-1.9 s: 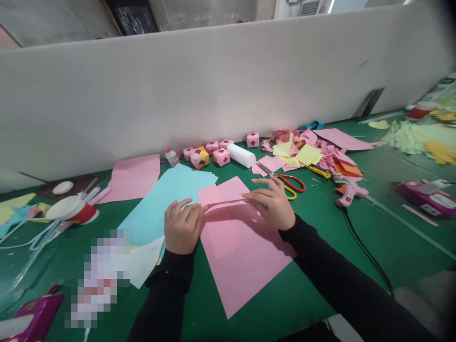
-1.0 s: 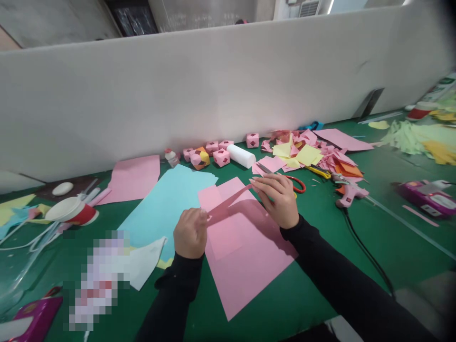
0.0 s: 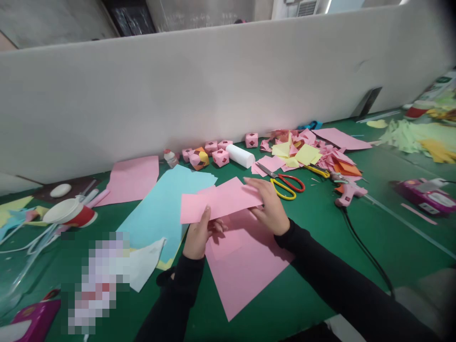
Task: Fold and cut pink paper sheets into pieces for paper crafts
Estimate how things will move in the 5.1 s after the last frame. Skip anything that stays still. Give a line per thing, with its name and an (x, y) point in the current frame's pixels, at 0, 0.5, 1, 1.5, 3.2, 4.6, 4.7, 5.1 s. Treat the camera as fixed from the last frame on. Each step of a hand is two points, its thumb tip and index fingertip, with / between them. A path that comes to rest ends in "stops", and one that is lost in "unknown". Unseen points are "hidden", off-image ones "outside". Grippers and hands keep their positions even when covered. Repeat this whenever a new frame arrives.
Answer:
folded pink paper sheet: (221, 201) (231, 204) (240, 208) (238, 207) (215, 207) (235, 197) (238, 202) (217, 208)
left hand: (211, 205)/(219, 223) (224, 215)/(226, 232) (235, 224)/(234, 224) (231, 221)/(230, 234) (217, 216)/(217, 220) (215, 212)/(216, 220) (215, 212)/(216, 220) (187, 202)/(184, 205)
right hand: (249, 201)/(245, 183) (230, 223)/(232, 231) (234, 222)/(238, 231) (239, 219)/(239, 223) (241, 204)/(243, 209) (252, 188)/(255, 195) (259, 182)/(262, 188) (244, 206)/(245, 193)

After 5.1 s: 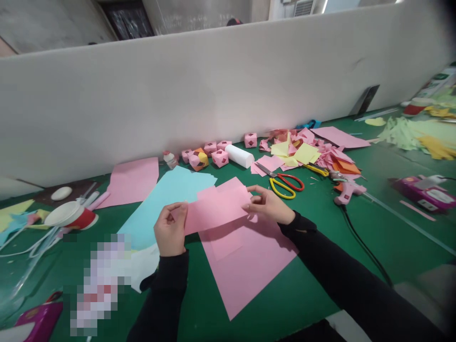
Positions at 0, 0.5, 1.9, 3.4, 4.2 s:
left hand: (187, 203)/(184, 206) (204, 213)/(204, 214) (219, 220)/(223, 212) stops
right hand: (244, 206)/(244, 193) (240, 206)/(237, 194) (233, 214)/(227, 212) (231, 212)/(230, 213) (240, 203)/(239, 205)

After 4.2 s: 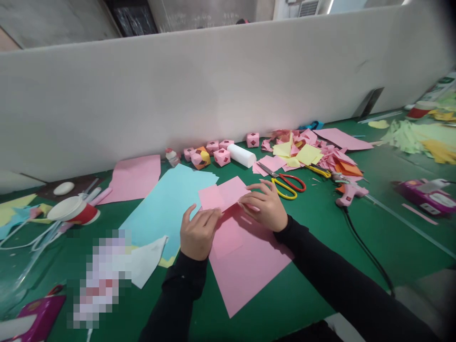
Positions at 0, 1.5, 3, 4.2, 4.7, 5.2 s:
folded pink paper sheet: (227, 206) (226, 214) (234, 187) (221, 208) (221, 205) (230, 202)
left hand: (220, 216)/(224, 213) (221, 215)/(221, 216) (208, 210)/(209, 204) (220, 218)/(223, 216) (223, 220)/(226, 217) (216, 215)/(218, 216)
right hand: (242, 202)/(241, 204) (234, 213)/(232, 214) (262, 188)/(255, 190) (247, 200)/(241, 199) (235, 213)/(232, 211) (247, 197)/(244, 198)

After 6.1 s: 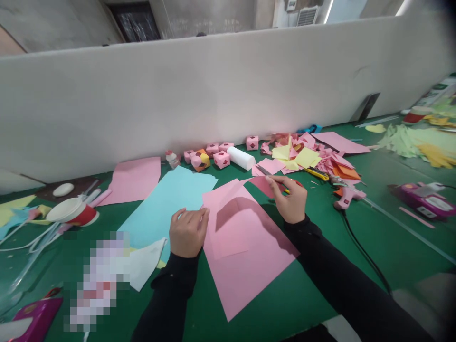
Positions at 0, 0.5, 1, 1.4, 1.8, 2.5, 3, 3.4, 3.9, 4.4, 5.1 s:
folded pink paper sheet: (240, 187) (225, 198) (223, 202) (219, 205) (219, 204) (218, 200) (211, 212) (212, 207) (212, 204) (214, 209) (214, 199)
left hand: (208, 213)/(209, 212) (219, 220)/(219, 209) (221, 218)/(218, 207) (226, 220)/(218, 199) (224, 220)/(216, 199) (217, 212)/(215, 203) (213, 210)/(215, 198) (209, 209)/(206, 197) (213, 209)/(211, 198) (216, 213)/(219, 201) (219, 213)/(216, 203)
right hand: (270, 180)/(267, 180) (244, 200)/(241, 195) (233, 213)/(232, 198) (225, 232)/(229, 200) (225, 231)/(229, 211) (233, 219)/(236, 221) (234, 228)/(238, 227) (241, 204)/(246, 210) (243, 205)/(240, 193) (225, 225)/(232, 194) (235, 221)/(224, 210)

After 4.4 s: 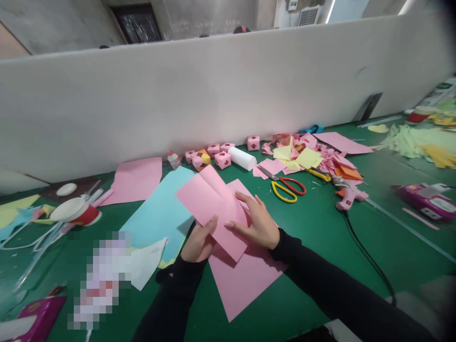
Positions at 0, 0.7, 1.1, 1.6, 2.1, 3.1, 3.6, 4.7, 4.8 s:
folded pink paper sheet: (215, 209) (215, 199) (219, 201) (213, 203) (226, 204) (209, 208) (200, 221) (201, 221) (204, 223)
left hand: (217, 213)/(220, 201) (220, 213)/(218, 204) (229, 221)/(228, 225) (214, 209)/(221, 220) (226, 215)/(231, 234) (225, 213)/(229, 223) (226, 214)/(229, 230) (228, 214)/(232, 234) (230, 215)/(233, 233)
right hand: (227, 226)/(234, 194) (237, 221)/(225, 210) (246, 211)/(230, 194) (240, 208)/(240, 186) (231, 216)/(232, 232) (245, 198)/(246, 212) (232, 217)/(230, 222) (233, 219)/(233, 220) (234, 216)/(235, 221)

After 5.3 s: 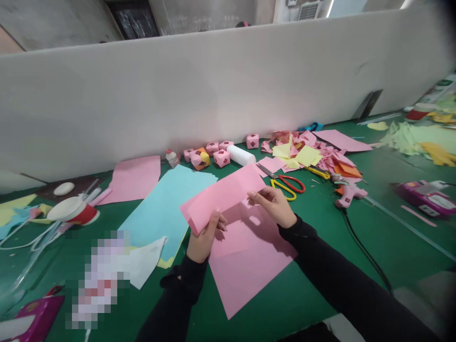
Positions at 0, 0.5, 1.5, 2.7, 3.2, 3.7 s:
folded pink paper sheet: (223, 196) (237, 194) (247, 186) (234, 199) (238, 201) (248, 198)
left hand: (219, 210)/(224, 224) (223, 212)/(227, 225) (221, 210)/(222, 210) (228, 216)/(227, 220) (226, 216)/(225, 221) (225, 217)/(222, 225)
right hand: (249, 193)/(250, 202) (241, 203)/(246, 218) (248, 197)/(245, 208) (236, 213)/(233, 219) (237, 217)/(231, 218) (238, 218)/(232, 221)

